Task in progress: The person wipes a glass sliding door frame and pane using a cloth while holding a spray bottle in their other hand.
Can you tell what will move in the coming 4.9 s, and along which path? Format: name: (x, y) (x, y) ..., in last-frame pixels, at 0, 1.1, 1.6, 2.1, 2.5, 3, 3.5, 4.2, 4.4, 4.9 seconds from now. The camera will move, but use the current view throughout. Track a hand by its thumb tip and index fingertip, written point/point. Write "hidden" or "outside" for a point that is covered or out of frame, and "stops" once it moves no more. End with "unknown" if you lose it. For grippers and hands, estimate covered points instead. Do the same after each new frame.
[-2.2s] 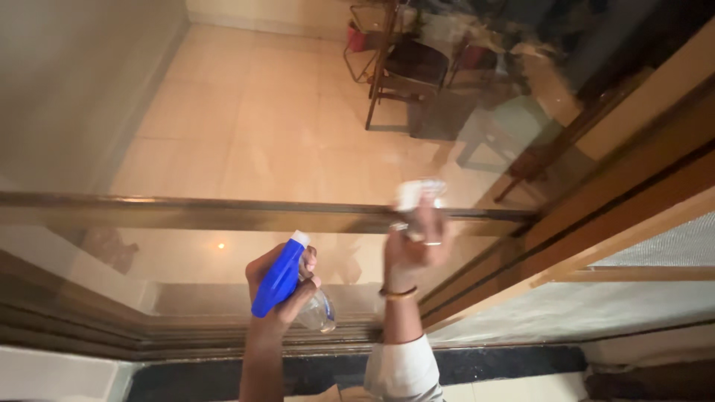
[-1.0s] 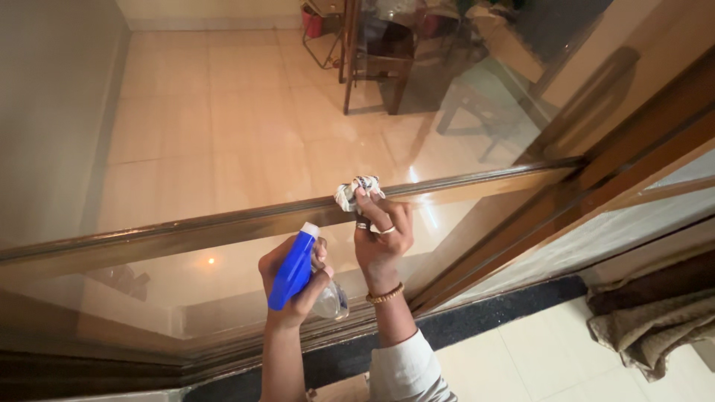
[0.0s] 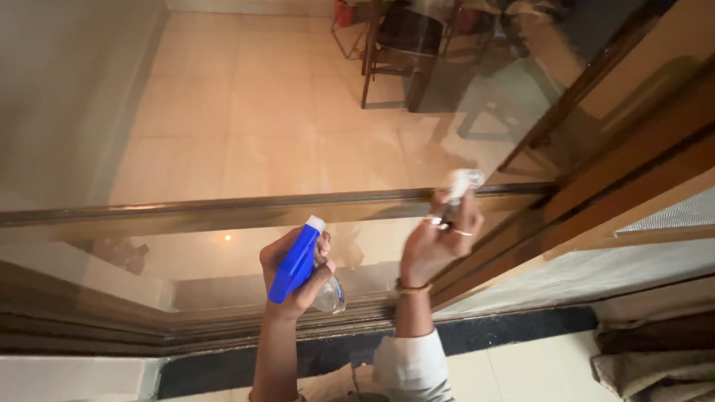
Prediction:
clear spray bottle with blue head: (304, 270) (313, 268) (275, 270) (209, 278) (186, 283) (197, 271) (220, 266) (288, 270) (307, 266) (310, 265)
white patterned cloth: (461, 189) (446, 177) (329, 179) (402, 171) (305, 179) (285, 193) (312, 199) (418, 190) (426, 191) (410, 185)
left hand: (330, 262)/(325, 249) (336, 257)/(326, 246) (302, 261)/(288, 267) (238, 270)/(221, 276) (216, 276)/(197, 280) (223, 271)/(210, 266) (246, 260)/(236, 253) (313, 279)/(310, 240) (320, 279)/(328, 232) (294, 307)/(322, 237)
right hand: (441, 195)/(468, 187) (433, 182)/(458, 171) (325, 197)/(337, 182) (379, 177)/(397, 172) (306, 191)/(320, 180) (296, 204)/(294, 196) (313, 209)/(316, 197) (406, 195)/(428, 185) (415, 193)/(437, 184) (401, 191)/(420, 181)

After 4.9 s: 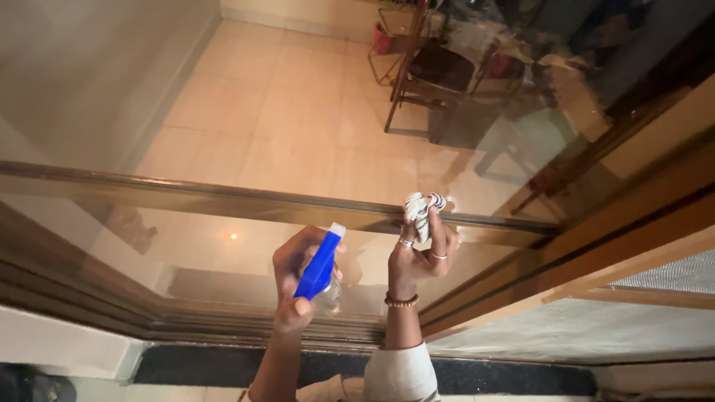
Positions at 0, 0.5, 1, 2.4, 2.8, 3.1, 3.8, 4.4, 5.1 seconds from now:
clear spray bottle with blue head: (321, 271) (328, 262) (323, 266) (353, 277) (359, 278) (348, 272) (254, 252) (144, 270) (158, 278)
white patterned cloth: (423, 211) (469, 213) (341, 213) (480, 224) (435, 221) (545, 203) (342, 196) (319, 196) (283, 191)
left hand: (301, 307)/(335, 247) (313, 283)/(332, 238) (298, 286)/(326, 232) (321, 299)/(355, 255) (335, 300)/(361, 259) (322, 293)/(346, 247) (218, 271)/(265, 231) (83, 285)/(174, 244) (105, 297)/(185, 249)
right hand: (414, 215)/(433, 209) (453, 217)/(478, 214) (351, 235)/(353, 224) (466, 221)/(492, 226) (441, 226)/(464, 220) (528, 201)/(558, 202) (321, 209)/(324, 205) (298, 208)/(317, 194) (288, 199)/(285, 181)

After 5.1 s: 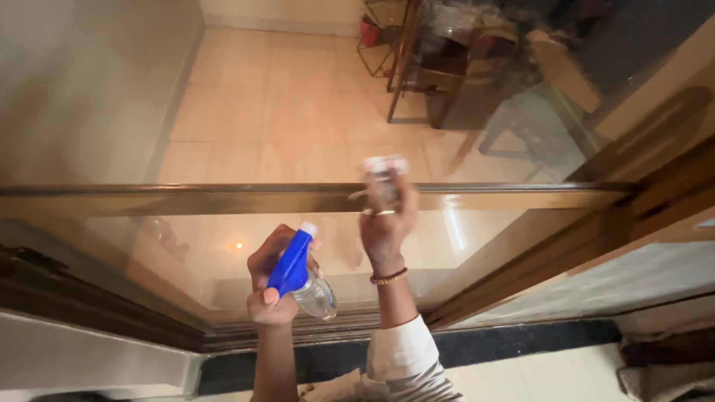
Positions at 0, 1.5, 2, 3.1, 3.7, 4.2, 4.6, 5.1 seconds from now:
clear spray bottle with blue head: (298, 274) (241, 284) (170, 268) (214, 263) (283, 257) (263, 271) (206, 272) (138, 258)
white patterned cloth: (383, 175) (437, 173) (307, 180) (313, 186) (365, 180) (361, 175) (342, 174) (314, 189)
left hand: (267, 297)/(308, 243) (207, 311)/(254, 248) (118, 291)/(202, 245) (170, 292)/(231, 228) (256, 287)/(289, 225) (243, 303)/(276, 242) (165, 306)/(219, 233) (91, 277)/(157, 223)
right hand: (385, 183)/(390, 165) (417, 178)/(423, 176) (304, 198)/(291, 182) (313, 205)/(304, 191) (367, 193)/(365, 184) (363, 185)/(362, 178) (332, 181)/(338, 178) (304, 192)/(308, 189)

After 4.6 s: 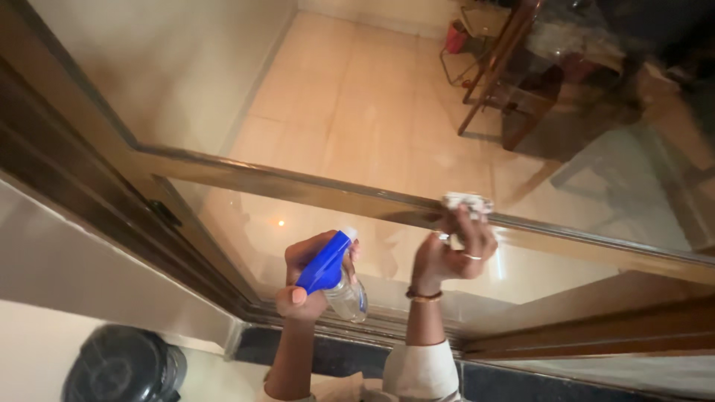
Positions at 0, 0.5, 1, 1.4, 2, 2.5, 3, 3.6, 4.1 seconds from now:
clear spray bottle with blue head: (331, 275) (270, 245) (230, 236) (220, 236) (252, 248) (301, 255) (349, 264) (357, 261) (311, 257)
white patterned cloth: (466, 207) (432, 214) (321, 163) (291, 180) (411, 207) (416, 214) (433, 207) (503, 231) (433, 228)
left hand: (296, 300)/(344, 239) (236, 254)/(285, 214) (191, 252)/(248, 205) (175, 252)/(240, 207) (207, 259)/(271, 220) (260, 265)/(320, 235) (314, 280)/(363, 238) (334, 280)/(367, 229) (279, 272)/(330, 226)
right hand: (451, 210)/(464, 210) (418, 213)/(428, 213) (318, 168)/(311, 173) (289, 189)/(284, 186) (403, 219)/(388, 216) (415, 219)/(408, 217) (436, 221)/(431, 213) (493, 234)/(525, 244) (435, 227)/(447, 223)

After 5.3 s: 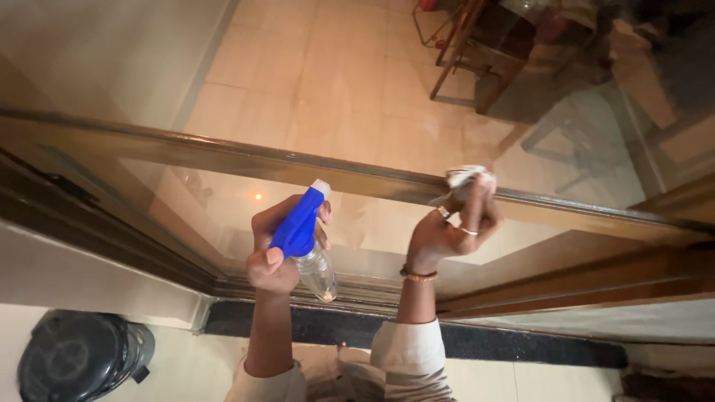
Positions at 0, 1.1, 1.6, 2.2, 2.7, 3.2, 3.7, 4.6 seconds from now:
clear spray bottle with blue head: (302, 240) (217, 220) (153, 225) (87, 213) (152, 215) (261, 219) (318, 232) (288, 222)
white patterned cloth: (469, 182) (315, 173) (290, 167) (113, 133) (283, 160) (386, 170) (426, 175) (434, 173)
left hand: (270, 257)/(320, 204) (171, 234)/(242, 188) (92, 253)/(175, 191) (23, 248)/(107, 180) (103, 240)/(180, 187) (230, 237)/(286, 193) (296, 251)/(333, 207) (253, 238)/(312, 198)
right hand: (455, 184)/(480, 180) (326, 179)/(325, 183) (295, 169)/(302, 162) (132, 159)/(112, 130) (285, 165)/(292, 159) (379, 178)/(397, 167) (420, 180)/(424, 170) (410, 175)/(442, 165)

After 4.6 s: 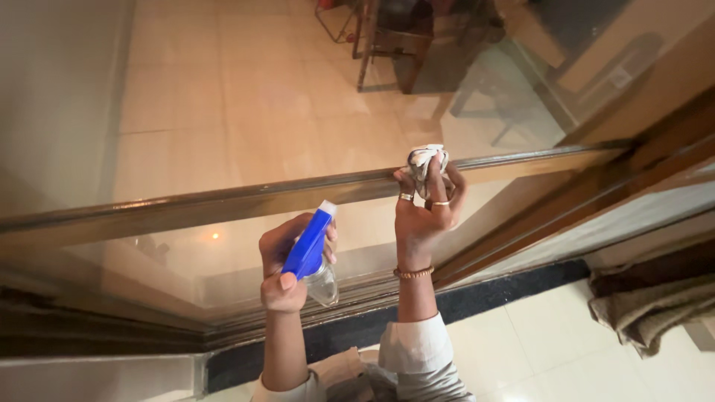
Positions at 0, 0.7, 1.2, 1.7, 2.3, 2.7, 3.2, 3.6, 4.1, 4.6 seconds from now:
clear spray bottle with blue head: (311, 255) (317, 262) (340, 261) (393, 250) (414, 243) (394, 236) (375, 235) (384, 241) (398, 233) (421, 219)
white patterned cloth: (427, 164) (404, 162) (446, 167) (468, 157) (443, 163) (512, 152) (491, 159) (454, 159) (473, 153) (522, 139)
left hand: (285, 283)/(322, 222) (288, 283)/(330, 231) (319, 285)/(348, 226) (382, 275)/(393, 220) (406, 268)/(410, 213) (377, 257)/(401, 210) (351, 246)/(387, 208) (362, 249)/(398, 219) (382, 248)/(407, 210) (411, 242)/(412, 186)
right hand: (402, 171)/(434, 155) (392, 167)/(390, 152) (431, 175)/(439, 162) (450, 163)/(461, 165) (428, 175)/(436, 173) (495, 154)/(526, 140) (472, 165)/(491, 146) (446, 175)/(450, 154) (466, 166)/(475, 147) (506, 143)/(521, 137)

